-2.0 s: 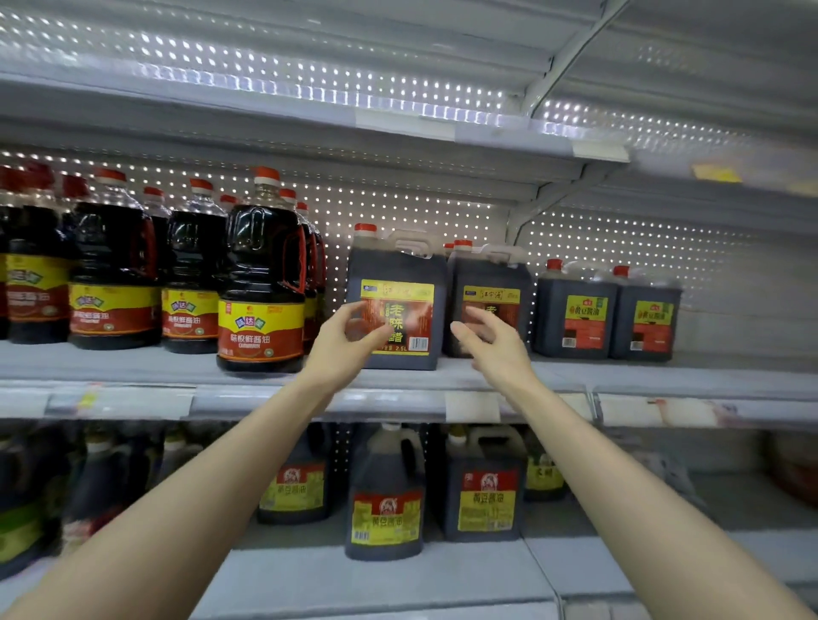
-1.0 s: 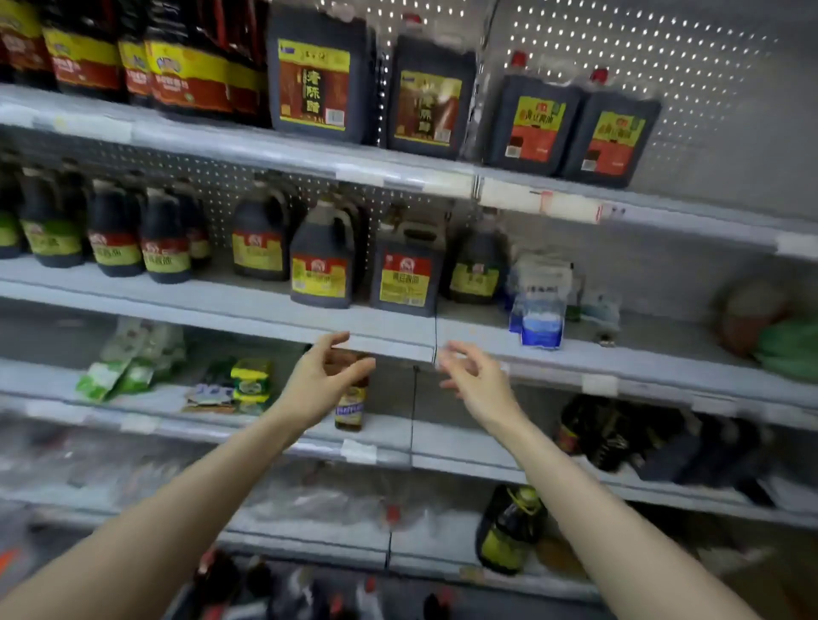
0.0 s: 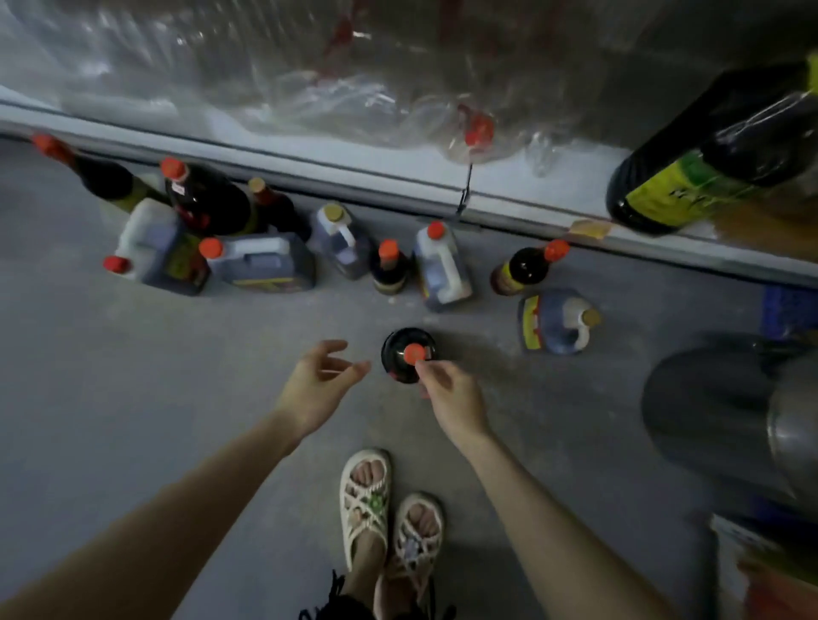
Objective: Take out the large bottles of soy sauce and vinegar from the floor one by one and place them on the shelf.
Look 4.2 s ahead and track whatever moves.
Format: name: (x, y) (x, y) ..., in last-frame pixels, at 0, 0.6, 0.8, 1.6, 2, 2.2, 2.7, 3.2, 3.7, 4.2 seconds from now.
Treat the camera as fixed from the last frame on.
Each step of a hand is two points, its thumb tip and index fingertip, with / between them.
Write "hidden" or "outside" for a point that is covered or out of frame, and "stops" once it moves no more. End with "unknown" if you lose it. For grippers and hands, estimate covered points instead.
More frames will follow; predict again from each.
large round soy sauce bottle with red cap: (409, 354) (409, 354) (409, 354) (438, 392) (573, 338) hidden hidden hidden hidden hidden
left hand: (365, 360)/(349, 343) (355, 376)/(343, 366) (352, 375)/(340, 368) (394, 380)/(382, 363) (554, 232)/(558, 195) unknown
right hand: (418, 362)/(415, 373) (385, 373)/(384, 375) (383, 369)/(379, 377) (447, 358)/(453, 401) unknown

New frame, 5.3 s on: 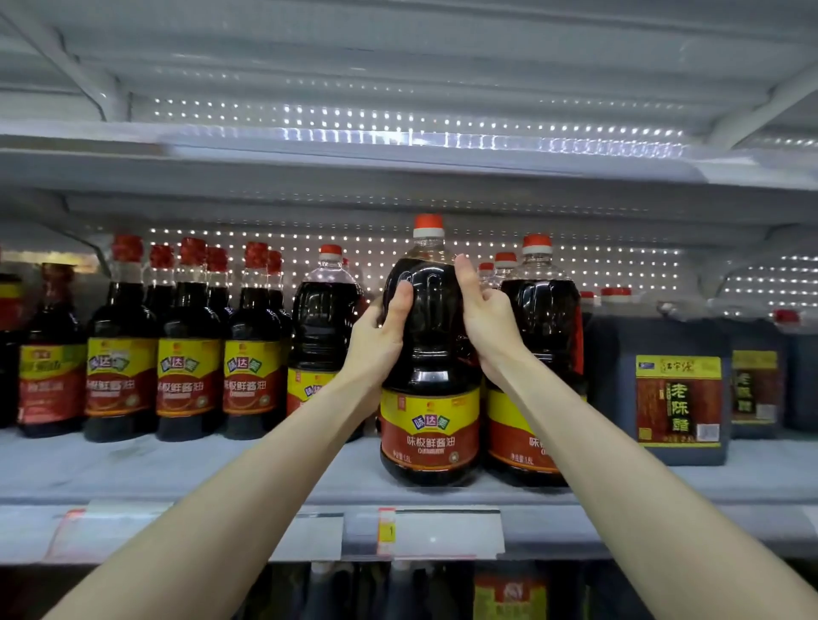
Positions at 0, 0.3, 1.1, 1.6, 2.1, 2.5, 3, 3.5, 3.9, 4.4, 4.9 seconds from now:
large round soy sauce bottle with red cap: (429, 360) (427, 366) (437, 376) (443, 383) (438, 384) (436, 384) (434, 386) (436, 383) (446, 387) (505, 415) (505, 415)
left hand: (411, 281)/(417, 296) (411, 283)/(416, 299) (405, 337)/(390, 333) (409, 362)/(385, 352) (406, 372)/(377, 361) (402, 372)/(398, 372) (406, 373)/(389, 368) (405, 375)/(395, 372) (406, 372)/(398, 376) (417, 394)/(385, 383) (490, 549)/(446, 498)
right hand: (451, 258)/(434, 303) (453, 257)/(429, 309) (462, 333)/(476, 331) (458, 374)/(473, 350) (460, 377)/(469, 356) (457, 377)/(468, 356) (457, 378)/(470, 355) (456, 378)/(469, 355) (459, 374)/(472, 356) (509, 397)/(499, 378) (591, 519)/(570, 507)

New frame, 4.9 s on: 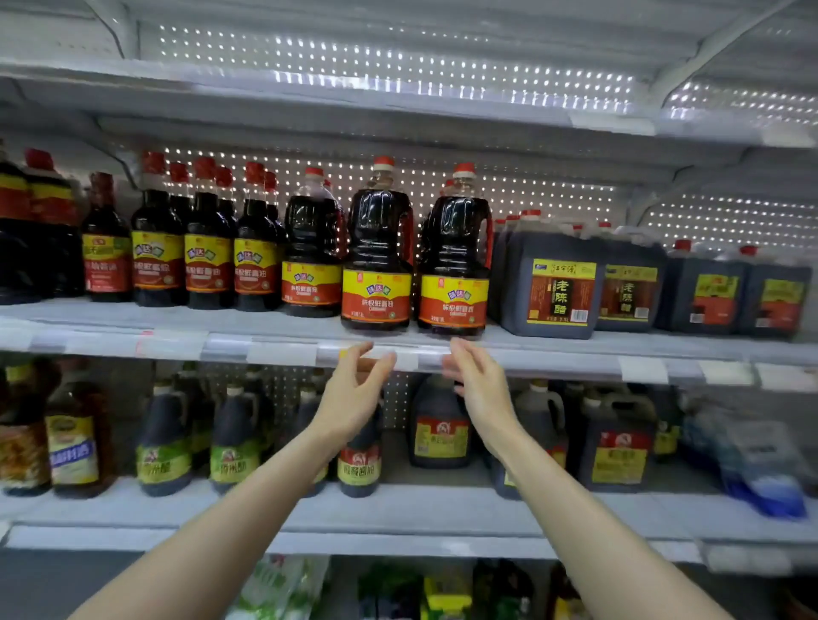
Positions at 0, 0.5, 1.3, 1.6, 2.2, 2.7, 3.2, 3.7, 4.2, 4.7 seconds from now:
left hand: (390, 349)/(376, 336) (372, 619)/(359, 595) outside outside outside outside outside outside outside outside
right hand: (451, 341)/(444, 339) (430, 607)/(428, 606) outside outside outside outside outside outside outside outside

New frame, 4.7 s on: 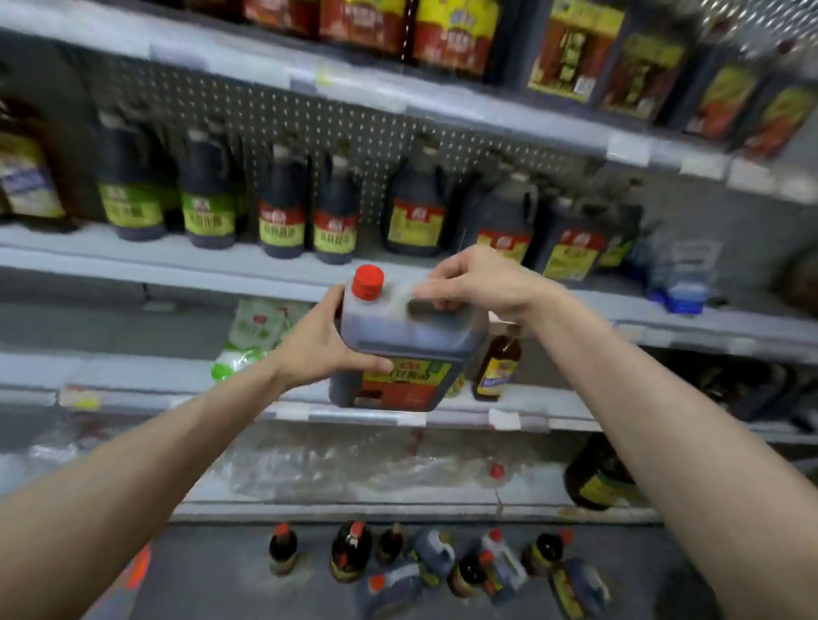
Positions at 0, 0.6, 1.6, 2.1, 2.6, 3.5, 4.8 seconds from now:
square soy sauce jug with red cap: (406, 343) (777, 91) outside outside outside outside outside
left hand: (387, 371)/(369, 301) (741, 102)/outside outside outside outside outside outside
right hand: (412, 294)/(428, 306) outside outside outside outside outside outside

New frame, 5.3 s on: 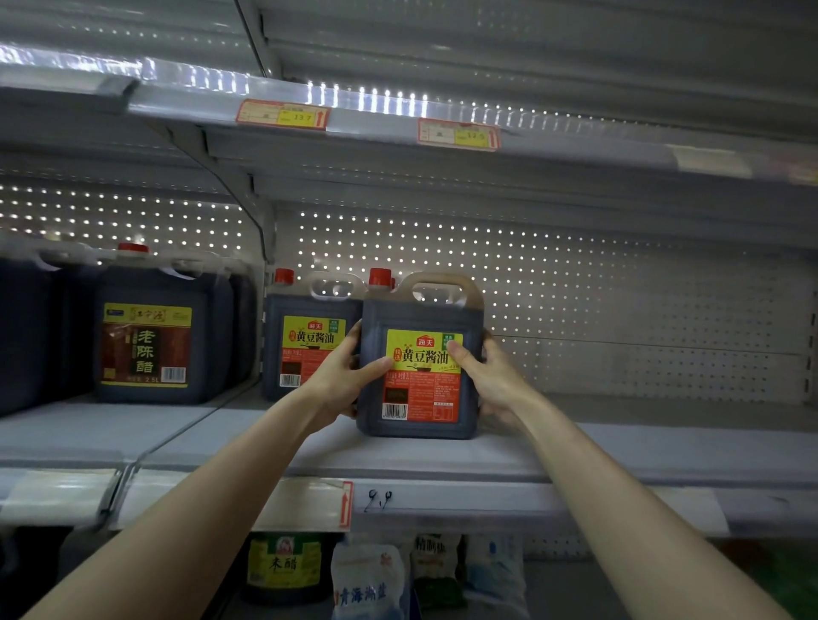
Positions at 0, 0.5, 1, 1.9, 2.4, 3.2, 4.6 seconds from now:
square soy sauce jug with red cap: (421, 362) (420, 360) (419, 359) (420, 360) (423, 343) stops
left hand: (387, 360)/(359, 321) (390, 359)/(363, 321) (390, 358)/(363, 319) (391, 357)/(364, 319) (384, 359)/(364, 334) outside unknown
right hand: (447, 339)/(453, 330) (447, 338)/(455, 328) (446, 337)/(452, 327) (446, 340)/(455, 328) (447, 345)/(461, 329) outside unknown

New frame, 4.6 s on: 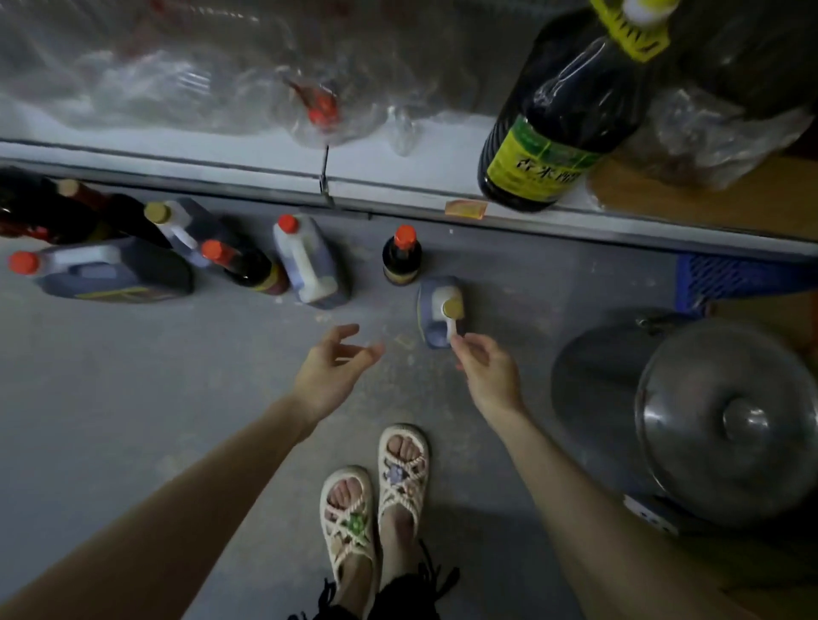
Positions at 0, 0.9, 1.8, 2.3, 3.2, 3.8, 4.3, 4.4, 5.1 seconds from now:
rounded soy sauce jug with gold cap: (441, 312) (434, 330) hidden hidden hidden hidden hidden hidden hidden
right hand: (448, 335)/(455, 338) (442, 309)/(442, 335) unknown

